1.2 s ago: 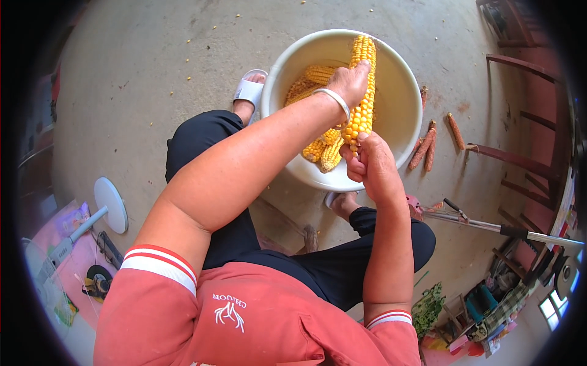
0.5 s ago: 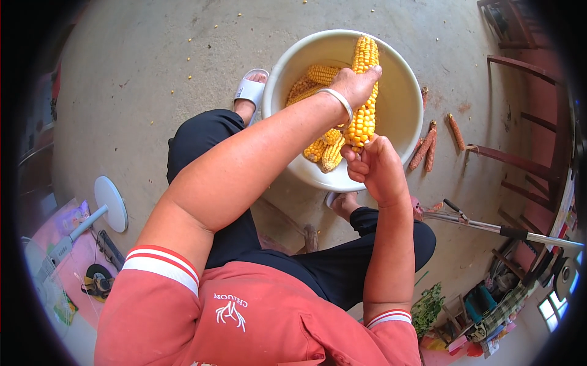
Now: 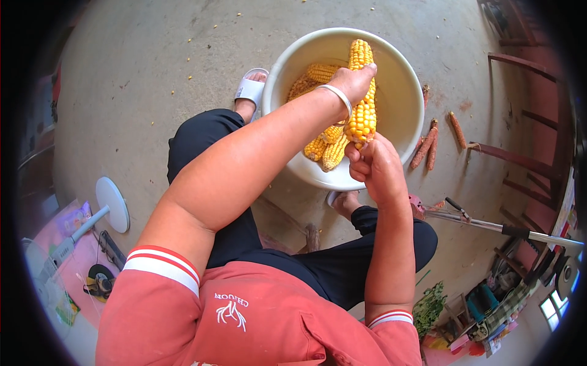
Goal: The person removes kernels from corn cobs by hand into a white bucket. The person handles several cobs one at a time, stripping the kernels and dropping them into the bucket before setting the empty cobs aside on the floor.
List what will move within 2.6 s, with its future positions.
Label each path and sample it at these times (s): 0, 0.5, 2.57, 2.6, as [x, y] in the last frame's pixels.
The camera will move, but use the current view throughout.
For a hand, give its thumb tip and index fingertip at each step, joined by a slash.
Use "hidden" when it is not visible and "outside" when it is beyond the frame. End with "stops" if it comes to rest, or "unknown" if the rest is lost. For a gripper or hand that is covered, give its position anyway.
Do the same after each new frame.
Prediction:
right hand: [359, 144]/[349, 142] [364, 139]/[353, 134] [366, 127]/[354, 131] [365, 128]/[354, 131]

